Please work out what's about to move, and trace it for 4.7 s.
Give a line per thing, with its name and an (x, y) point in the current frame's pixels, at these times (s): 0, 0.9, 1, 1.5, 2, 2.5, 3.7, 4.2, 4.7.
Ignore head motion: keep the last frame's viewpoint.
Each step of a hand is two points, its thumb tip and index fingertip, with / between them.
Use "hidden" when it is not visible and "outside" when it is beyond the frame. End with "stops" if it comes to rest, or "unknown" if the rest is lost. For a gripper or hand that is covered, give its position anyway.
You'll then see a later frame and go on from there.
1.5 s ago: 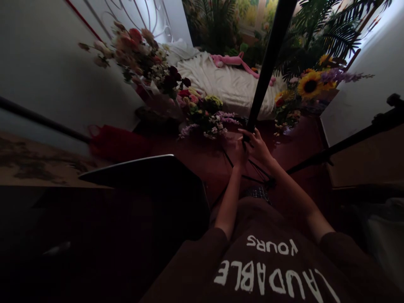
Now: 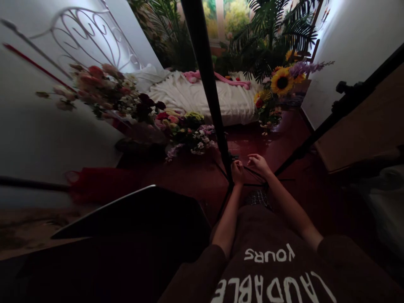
black telescopic light stand: (319, 132) (325, 126) (325, 126) (324, 127) (323, 128) (322, 128) (321, 129) (322, 128) (315, 136)
left hand: (240, 162)/(241, 163) (307, 148)/(306, 144) (307, 149)/(306, 145) (308, 149)/(307, 145) (308, 149)/(307, 144) (309, 149)/(307, 144) (309, 149)/(308, 145) (310, 150)/(307, 144) (307, 149)/(305, 144)
right hand: (250, 158)/(250, 157) (315, 151)/(310, 154) (316, 151)/(310, 154) (313, 152)/(307, 156) (316, 146)/(308, 159) (317, 149)/(307, 158) (328, 122)/(357, 102) (319, 121)/(351, 104) (307, 142)/(320, 131)

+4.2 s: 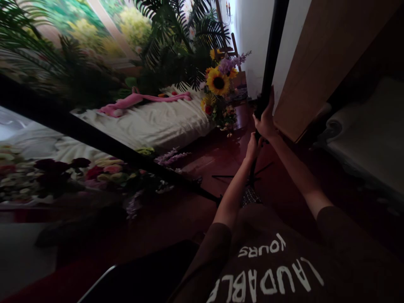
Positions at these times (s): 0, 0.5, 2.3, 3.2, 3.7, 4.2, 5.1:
black telescopic light stand: (159, 172) (159, 172) (159, 172) (163, 169) (158, 169) (145, 174) (152, 169)
left hand: (263, 137)/(260, 133) (261, 137)/(258, 133) (180, 184)/(177, 180) (186, 182)/(183, 179) (187, 182)/(180, 177) (186, 182)/(181, 177) (182, 183)/(177, 178)
right hand: (253, 111)/(268, 88) (256, 133)/(261, 118) (218, 176)/(215, 178) (196, 179)/(197, 180) (165, 190)/(171, 183) (121, 176)/(127, 166) (196, 188)/(193, 185)

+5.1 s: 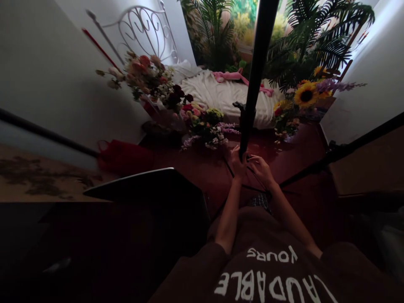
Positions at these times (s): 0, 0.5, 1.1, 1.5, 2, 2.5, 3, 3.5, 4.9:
left hand: (245, 153)/(242, 148) (246, 148)/(244, 142) (246, 149)/(244, 144) (246, 151)/(244, 146) (247, 148)/(244, 143) (246, 148)/(243, 143) (249, 146)/(245, 139) (248, 139)/(253, 138) (323, 168)/(324, 159)
right hand: (251, 164)/(250, 160) (251, 163)/(252, 153) (250, 161)/(252, 155) (250, 172)/(252, 170) (253, 155)/(253, 154) (251, 160)/(251, 157) (252, 152)/(254, 165) (268, 156)/(262, 164) (319, 158)/(320, 158)

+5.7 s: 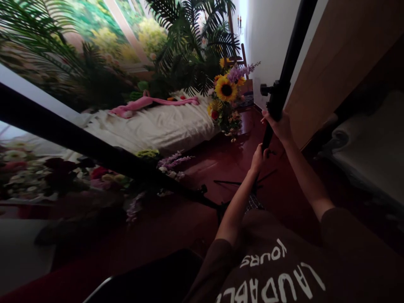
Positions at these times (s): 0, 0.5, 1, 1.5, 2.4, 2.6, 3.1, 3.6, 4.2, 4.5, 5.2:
black telescopic light stand: (161, 178) (161, 178) (161, 178) (161, 178) (173, 171) (174, 170) (176, 168) (175, 169) (160, 180) (172, 171) (172, 173)
left hand: (267, 149)/(266, 144) (267, 149)/(266, 145) (268, 149)/(266, 145) (240, 161)/(246, 163) (188, 187)/(187, 186) (189, 186)/(187, 185) stops
right hand: (263, 112)/(264, 116) (272, 155)/(273, 148) (272, 148)/(272, 148) (272, 147)/(272, 147) (218, 178)/(215, 182) (209, 183)/(204, 197) (203, 188)/(201, 189) (190, 192)/(188, 175) (150, 192)/(150, 164) (175, 198)/(173, 181) (204, 196)/(201, 188)

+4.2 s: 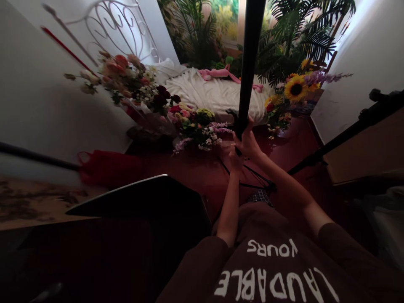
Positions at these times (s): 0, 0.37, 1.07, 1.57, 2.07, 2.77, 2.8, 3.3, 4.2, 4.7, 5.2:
black telescopic light stand: (338, 140) (338, 140) (338, 140) (338, 140) (338, 140) (335, 141) (334, 141) (337, 138) (337, 139) (333, 140) (330, 144)
right hand: (232, 132)/(241, 114) (233, 149)/(238, 136) (249, 161)/(248, 155) (248, 151)/(249, 159) (264, 164)/(264, 167) (329, 159)/(319, 163) (328, 158)/(319, 163) (322, 162)/(324, 163) (344, 117)/(335, 125) (331, 128)/(330, 134) (315, 144)/(320, 147)

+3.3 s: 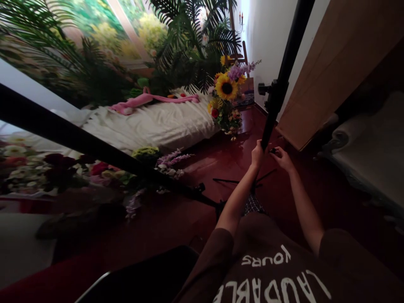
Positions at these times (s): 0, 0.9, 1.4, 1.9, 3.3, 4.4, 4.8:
black telescopic light stand: (269, 126) (268, 129) (266, 131) (266, 135) stops
left hand: (270, 146)/(264, 142) (269, 146)/(264, 143) (268, 147)/(264, 142) (267, 150)/(263, 141) (266, 154)/(262, 149) (189, 182)/(190, 184) (190, 188)/(185, 186)
right hand: (269, 153)/(272, 152) (259, 110)/(259, 118) (258, 121)/(260, 127) (255, 141)/(260, 141) (271, 149)/(268, 145) (204, 182)/(206, 192) (199, 186)/(203, 188)

